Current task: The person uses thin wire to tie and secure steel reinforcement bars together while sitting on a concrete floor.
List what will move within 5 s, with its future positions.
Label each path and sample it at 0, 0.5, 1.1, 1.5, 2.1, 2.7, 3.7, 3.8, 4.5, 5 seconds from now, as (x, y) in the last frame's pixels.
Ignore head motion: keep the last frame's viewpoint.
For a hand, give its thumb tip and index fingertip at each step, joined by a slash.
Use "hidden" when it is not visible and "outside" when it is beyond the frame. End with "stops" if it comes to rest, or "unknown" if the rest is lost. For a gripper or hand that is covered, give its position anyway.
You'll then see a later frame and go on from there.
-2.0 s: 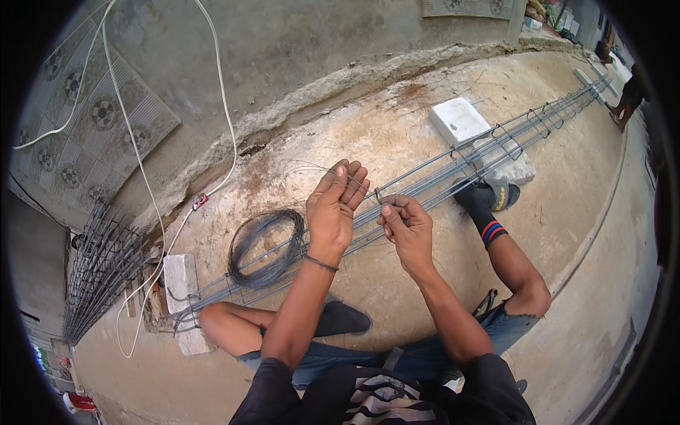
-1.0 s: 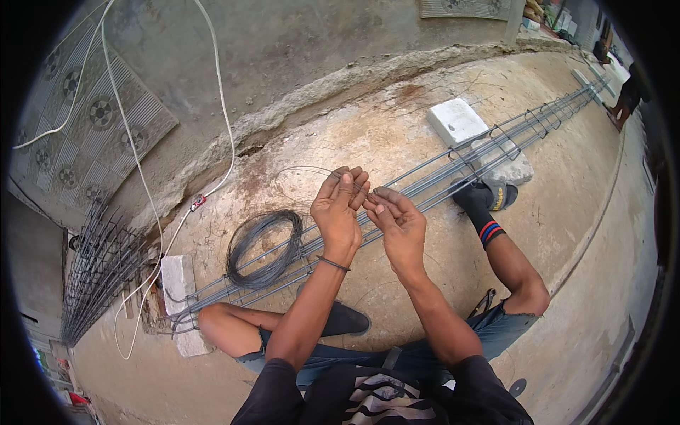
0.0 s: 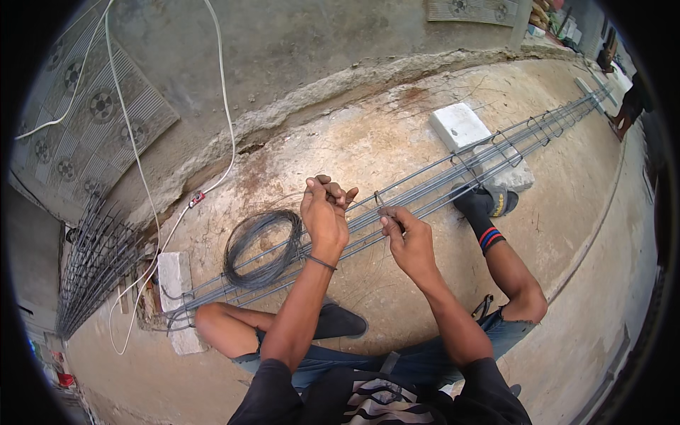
thin tie wire strand: (345, 202) (338, 225) (378, 246) (406, 193) (403, 256) (387, 276) (394, 248) (407, 241) (399, 285) (421, 278)
left hand: (308, 175)/(327, 180) (269, 182)/(289, 178) (331, 248)/(332, 246) (344, 220)/(345, 220) (349, 270)/(365, 263) (318, 262)/(330, 253) (380, 255)/(382, 252) (386, 249)/(391, 241) (356, 239)/(366, 233) (350, 256)/(359, 248)
right hand: (381, 225)/(381, 216) (383, 263)/(385, 262) (423, 261)/(411, 254) (460, 208)/(447, 190) (423, 266)/(425, 261) (425, 284)/(420, 286) (404, 267)/(400, 242) (426, 258)/(416, 233) (445, 266)/(444, 261) (458, 293)/(459, 292)

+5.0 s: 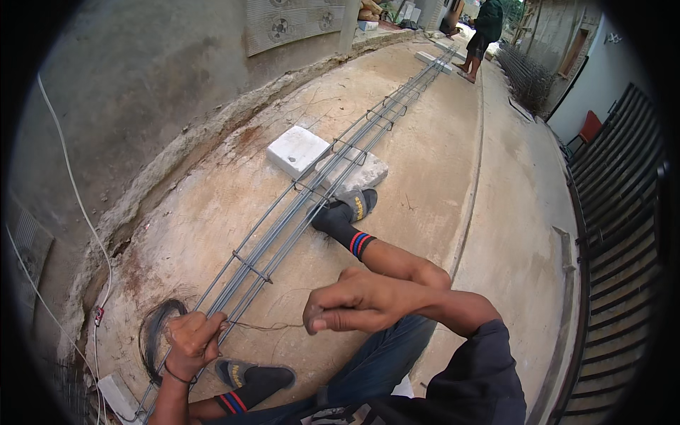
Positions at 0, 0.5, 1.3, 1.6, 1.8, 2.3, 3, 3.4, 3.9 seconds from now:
thin tie wire strand: (285, 326) (282, 294) (289, 250) (287, 272) (314, 269) (332, 282) (308, 263) (329, 312) (338, 336)
left hand: (222, 329)/(224, 320) (260, 316)/(261, 312) (204, 305)/(205, 303) (212, 321)/(214, 318) (246, 345)/(249, 340) (233, 352)/(237, 347) (249, 285)/(253, 285) (228, 291)/(229, 294) (208, 296)/(208, 296)
right hand: (317, 330)/(322, 327) (302, 285)/(287, 264) (324, 230)/(330, 226) (322, 267)/(314, 263) (334, 261)/(334, 259) (345, 275)/(351, 270) (321, 270)/(308, 254) (366, 315)/(364, 313) (373, 326)/(375, 324)

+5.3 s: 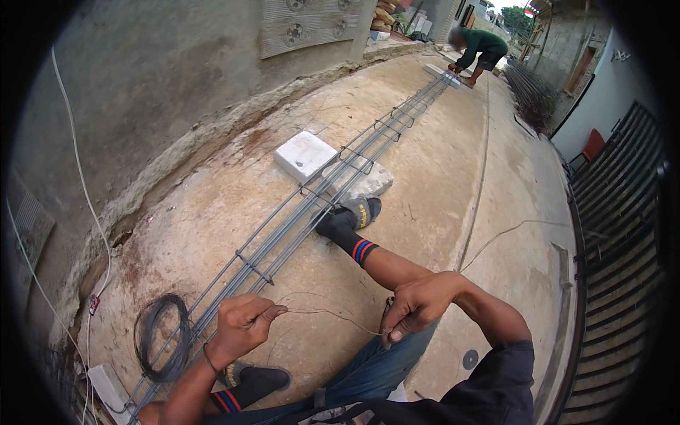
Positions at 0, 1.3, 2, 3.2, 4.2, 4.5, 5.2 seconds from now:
thin tie wire strand: (367, 330) (348, 332) (276, 247) (284, 268) hidden hidden hidden
left hand: (280, 303)/(273, 307) (286, 371)/(272, 368) (111, 272)/(113, 280) (149, 350)/(149, 347) (116, 234)/(87, 192) (162, 299)/(156, 292) (187, 325)/(185, 329)
right hand: (396, 340)/(391, 347) (398, 289)/(395, 296) (398, 236)/(389, 229) (348, 249)/(336, 246) (315, 81)/(331, 71) (306, 171)/(309, 162) (281, 307)/(278, 298)

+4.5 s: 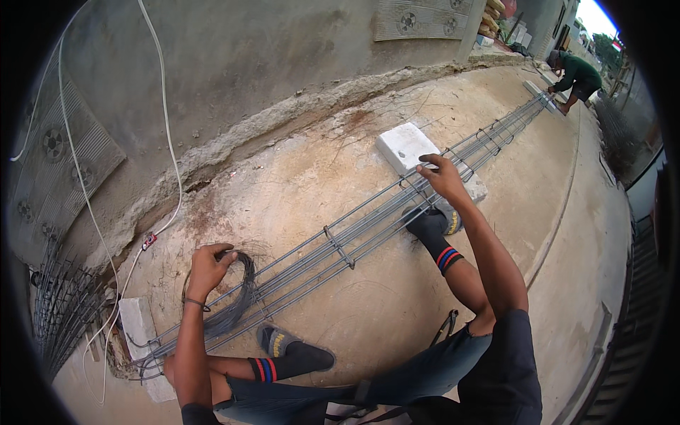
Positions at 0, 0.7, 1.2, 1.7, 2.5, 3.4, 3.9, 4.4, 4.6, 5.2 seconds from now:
thin tie wire strand: hidden hidden hidden hidden (230, 307) (228, 335) (212, 279) (175, 279) (191, 257) (245, 310)
left hand: (236, 255)/(230, 246) (249, 284)/(245, 287) (234, 308)/(232, 303) (225, 297)/(224, 298) (229, 310)/(231, 306) (197, 312)/(191, 311) (165, 280)/(160, 284) (171, 290)/(171, 285) (180, 275)/(180, 272) (172, 267)/(184, 278)
right hand: (419, 167)/(422, 159) (360, 294)/(359, 283) (344, 311)/(341, 302) (347, 314)/(344, 305) (235, 306)/(225, 293) (258, 352)/(254, 350) (237, 288)/(240, 288) (179, 283)/(181, 283) (192, 268)/(194, 265) (292, 333)/(282, 322)

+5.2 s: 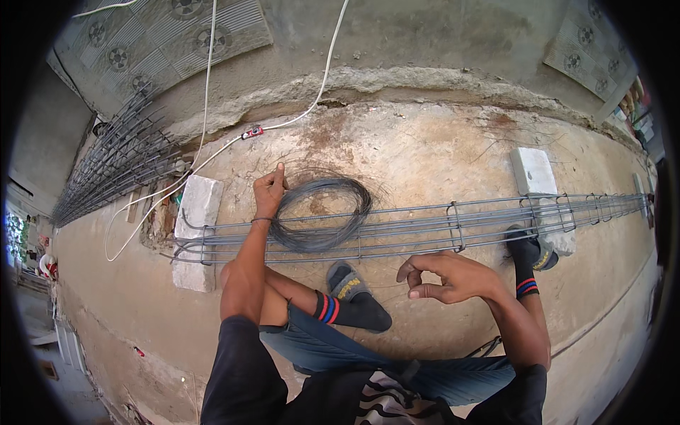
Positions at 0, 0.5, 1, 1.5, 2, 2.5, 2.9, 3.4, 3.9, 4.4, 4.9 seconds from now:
thin tie wire strand: (356, 242) (352, 222) (345, 235) (492, 13) (504, 98) (486, 147) (473, 198) (464, 214) (463, 211) (452, 223) (453, 228)
left hand: (283, 166)/(289, 182) (333, 184)/(322, 197) (337, 192)/(333, 195) (335, 172)/(334, 172) (475, 131)/(464, 99) (415, 149)/(416, 162) (474, 199)/(466, 209) (441, 202)/(445, 206) (414, 196)/(428, 193) (441, 203)/(443, 200) (435, 199)/(441, 198)
right hand: (412, 288)/(406, 273) (352, 253)/(350, 239) (359, 250)/(354, 254) (576, 41)/(553, 33) (558, 114)/(538, 117) (551, 189)/(547, 176) (474, 215)/(472, 192) (485, 224)/(480, 212) (492, 225)/(487, 212) (468, 254)/(465, 239) (461, 271)/(459, 252)

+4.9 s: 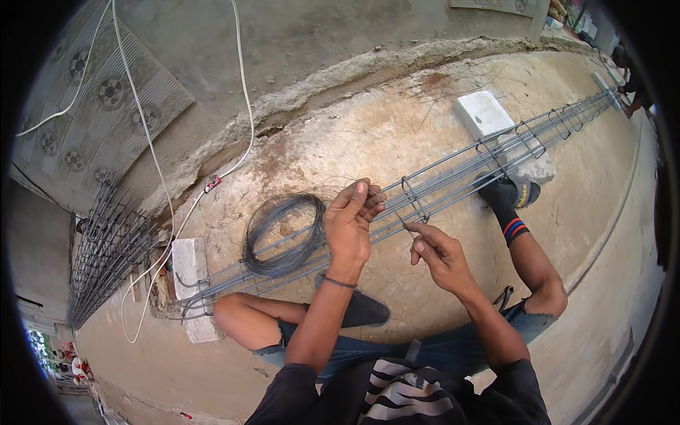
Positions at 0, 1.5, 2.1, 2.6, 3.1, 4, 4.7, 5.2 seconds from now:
thin tie wire strand: (388, 204) (389, 189) (397, 197) (391, 204) (399, 208) (418, 215) (409, 228) (411, 261)
left hand: (357, 185)/(366, 181) (360, 174)/(359, 161) (398, 198)/(387, 179) (399, 205)/(404, 198) (393, 196)/(399, 194) (392, 228)/(394, 225) (395, 233)/(392, 227) (355, 224)/(353, 220)
right hand: (414, 242)/(406, 224) (422, 217)/(417, 212) (423, 218)/(414, 210) (417, 220)/(408, 213) (414, 229)/(406, 221) (466, 218)/(456, 205) (436, 239)/(428, 222) (460, 269)/(452, 269)

